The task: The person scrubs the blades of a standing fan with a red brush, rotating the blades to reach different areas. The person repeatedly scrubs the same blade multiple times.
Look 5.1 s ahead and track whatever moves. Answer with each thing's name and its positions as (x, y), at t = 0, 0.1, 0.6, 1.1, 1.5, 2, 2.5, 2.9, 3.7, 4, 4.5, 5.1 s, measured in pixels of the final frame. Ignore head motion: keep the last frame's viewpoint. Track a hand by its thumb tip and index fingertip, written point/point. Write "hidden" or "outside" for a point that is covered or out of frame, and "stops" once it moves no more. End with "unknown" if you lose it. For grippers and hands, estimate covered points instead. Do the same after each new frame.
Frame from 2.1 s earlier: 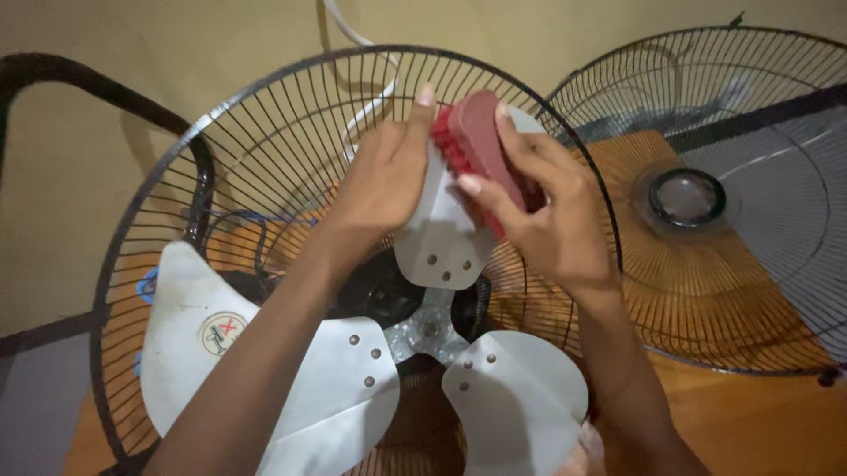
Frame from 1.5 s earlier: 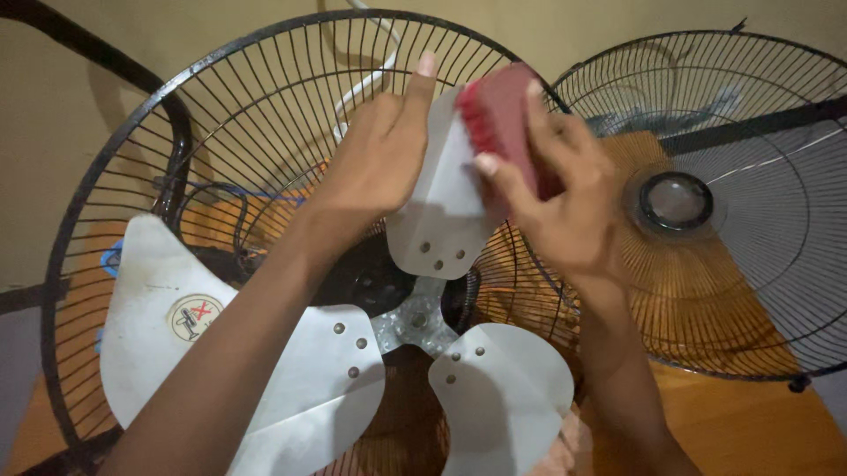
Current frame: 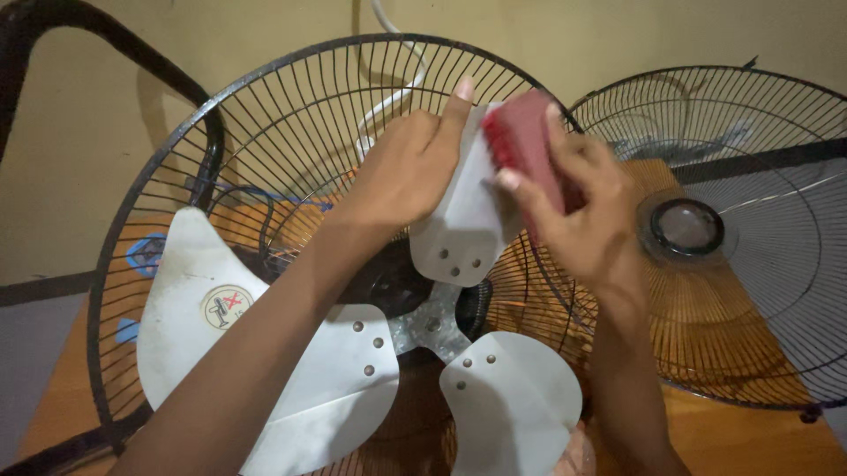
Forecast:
red scrub brush: (527, 156) (547, 142) (544, 144) (537, 145) (576, 142) (565, 139) (535, 143) (505, 152) (551, 131) (562, 124) (564, 151) (513, 97)
left hand: (465, 90)/(445, 158) (465, 93)/(443, 162) (469, 90)/(446, 164) (466, 107)/(459, 110) (463, 99)/(443, 145) (454, 99)/(437, 159) (455, 93)/(439, 157) (458, 99)/(453, 127) (455, 88)/(437, 155) (471, 108)/(430, 137) (492, 112)/(448, 132) (497, 120)/(442, 131)
right hand: (508, 181)/(550, 112) (516, 165)/(565, 97) (517, 168)/(571, 93) (509, 174)/(568, 104) (551, 155)/(600, 99) (546, 153)/(593, 97) (515, 166)/(564, 99) (494, 181)/(531, 102) (526, 159)/(563, 96) (549, 156)/(573, 87) (557, 188)/(582, 125) (517, 148)/(531, 76)

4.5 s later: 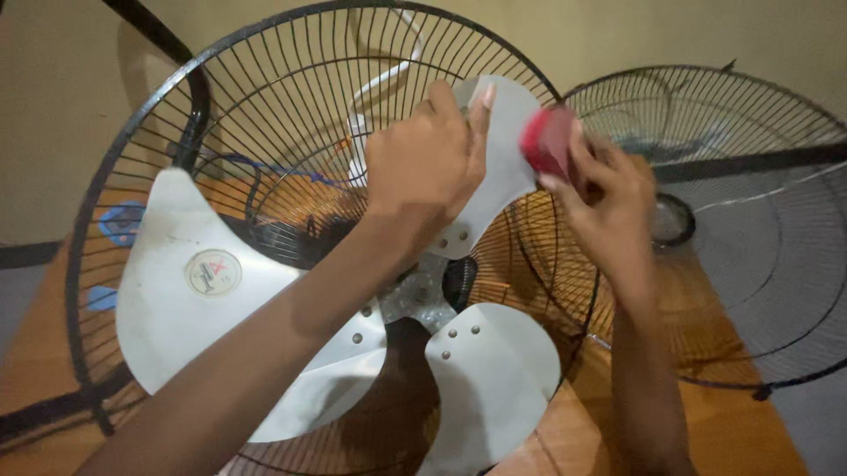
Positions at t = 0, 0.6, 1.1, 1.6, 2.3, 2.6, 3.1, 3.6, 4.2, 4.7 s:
red scrub brush: (553, 145) (510, 89) (516, 103) (530, 140) (562, 155) (543, 175) (267, 272) (212, 179) stops
white three-blade fan rotor: (421, 294) (418, 298) (414, 296) (409, 300) (419, 288) (409, 284) (366, 333) (336, 337) (334, 337) (363, 330)
left hand: (491, 100)/(445, 118) (495, 108)/(440, 116) (510, 117)/(451, 126) (522, 130)/(457, 129) (540, 124)/(469, 107) (357, 209)/(311, 174) (201, 297)/(92, 247) (232, 300)/(89, 247) (256, 307)/(85, 238) (251, 316)/(90, 251)
right hand: (545, 180)/(572, 121) (510, 138)/(528, 68) (511, 150)/(531, 82) (525, 179)/(541, 118) (549, 186)/(583, 139) (530, 213)/(552, 130) (304, 305)/(254, 248) (229, 246)/(192, 182) (233, 239)/(207, 194) (220, 245)/(187, 202)

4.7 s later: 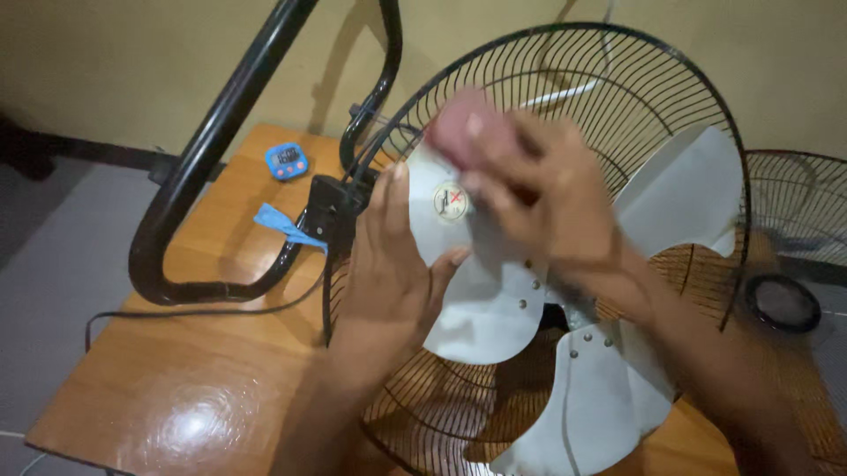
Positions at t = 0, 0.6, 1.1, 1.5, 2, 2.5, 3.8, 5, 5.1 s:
red scrub brush: (474, 139) (809, 177) (753, 213) (716, 181) (741, 177) (763, 185) (755, 174) (755, 184) (761, 202)
white three-blade fan rotor: (573, 290) (597, 292) (617, 285) (595, 296) (579, 299) (580, 300) (574, 297) (570, 297) (565, 298)
left hand: (466, 254)/(396, 170) (467, 250)/(413, 165) (621, 94)/(582, 22) (738, 58)/(673, 55) (738, 98)/(673, 123) (779, 113)/(682, 165) (784, 117)/(671, 157) (780, 114)/(664, 161) (785, 118)/(662, 163)
right hand: (456, 192)/(445, 151) (789, 204)/outside (723, 245)/(788, 178) (687, 211)/(749, 145) (721, 205)/(792, 145) (732, 212)/(804, 153) (726, 201)/(798, 138) (737, 213)/(799, 155) (743, 224)/(798, 165)

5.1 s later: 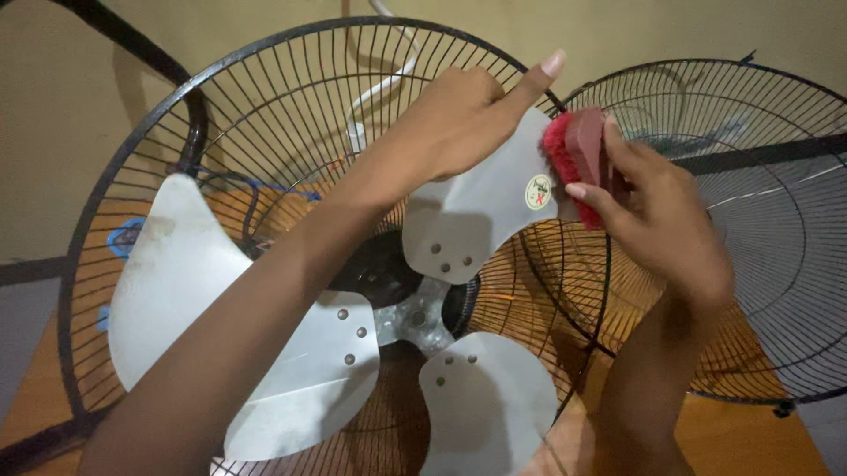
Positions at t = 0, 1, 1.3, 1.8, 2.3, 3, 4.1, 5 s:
red scrub brush: (580, 159) (573, 165) (549, 131) (548, 133) (541, 131) (558, 128) (569, 144) (529, 123)
left hand: (553, 70)/(476, 144) (539, 63)/(469, 142) (533, 73)/(478, 142) (538, 81)/(486, 133) (538, 69)/(512, 87) (549, 82)/(472, 135) (534, 67)/(468, 142) (527, 60)/(470, 140)
right hand: (571, 186)/(601, 111) (568, 195)/(599, 121) (539, 167)/(579, 98) (529, 162)/(567, 95) (530, 165)/(570, 103) (545, 161)/(590, 94) (559, 173)/(592, 100) (533, 159)/(550, 89)

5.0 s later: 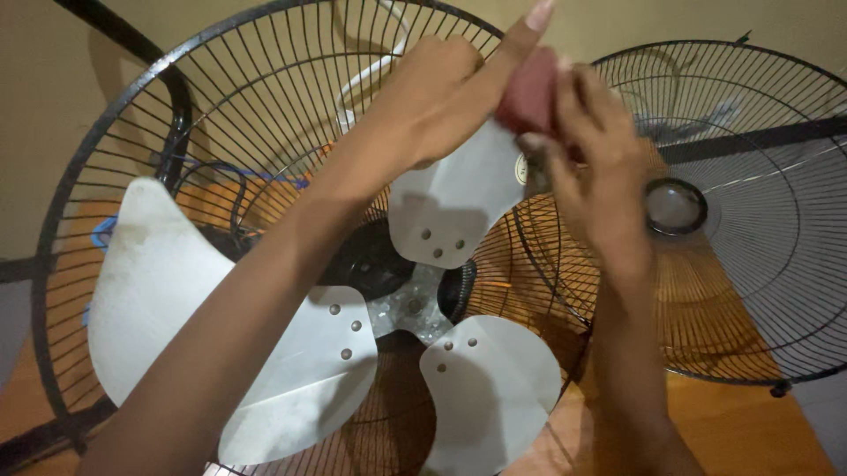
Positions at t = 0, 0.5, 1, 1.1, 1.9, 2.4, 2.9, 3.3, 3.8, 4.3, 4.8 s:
red scrub brush: (532, 99) (560, 87) (516, 94) (504, 96) (541, 91) (527, 105) (589, 113) (558, 122) (444, 182) (207, 136) (175, 247)
white three-blade fan rotor: (413, 307) (417, 305) (414, 305) (416, 304) (412, 311) (418, 310) (429, 302) (415, 303) (392, 297) (365, 313) (357, 308)
left hand: (533, 27)/(469, 120) outside/(467, 18) outside outside outside outside outside/(475, 25) outside/(496, 22) (146, 210)/(116, 228) (212, 305)/(167, 306) (219, 314)/(167, 301)
right hand: (536, 139)/(556, 61) (547, 118)/(593, 52) (518, 129)/(543, 64) (511, 131)/(537, 66) (515, 128)/(552, 65) (513, 149)/(545, 85) (565, 150)/(584, 86) (550, 156)/(570, 93) (435, 228)/(447, 128) (208, 202)/(205, 109) (193, 293)/(156, 205)

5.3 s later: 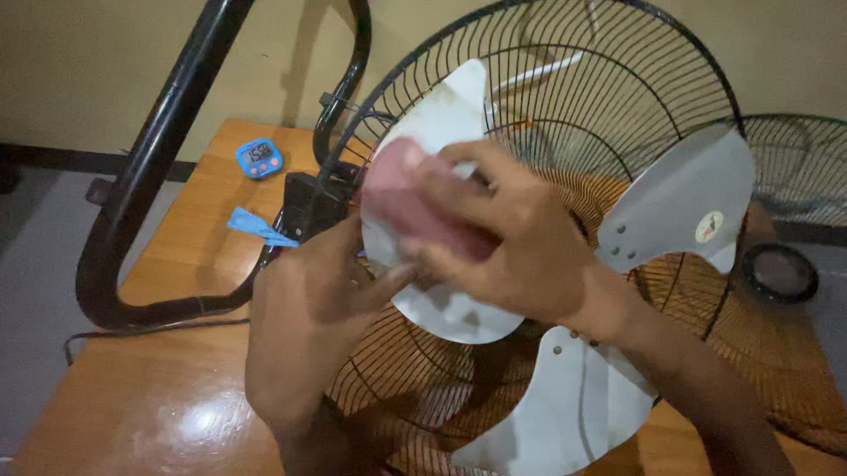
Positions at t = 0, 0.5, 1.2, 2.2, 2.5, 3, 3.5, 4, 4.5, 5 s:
red scrub brush: (421, 198) (451, 149) (711, 180) (739, 189) (761, 185) (743, 181) (741, 171) (740, 166) (727, 167) (725, 160)
white three-blade fan rotor: (566, 288) (574, 269) (563, 281) (552, 287) (554, 287) (541, 289) (543, 293) stops
left hand: (423, 267)/(377, 226) (428, 270)/(364, 244) (404, 287)/(345, 233) (725, 85)/(636, 137) (717, 72)/(624, 131) (704, 66)/(617, 131) (697, 68)/(621, 129) (694, 65)/(625, 130) (694, 61)/(622, 125) (687, 57)/(619, 127)
right hand: (431, 242)/(434, 164) (446, 194)/(448, 128) (698, 176)/(745, 116) (712, 216)/(785, 148) (732, 211)/(807, 139) (721, 215)/(789, 144) (713, 212)/(770, 136) (711, 207)/(770, 128) (701, 209)/(759, 129) (705, 202)/(761, 119)

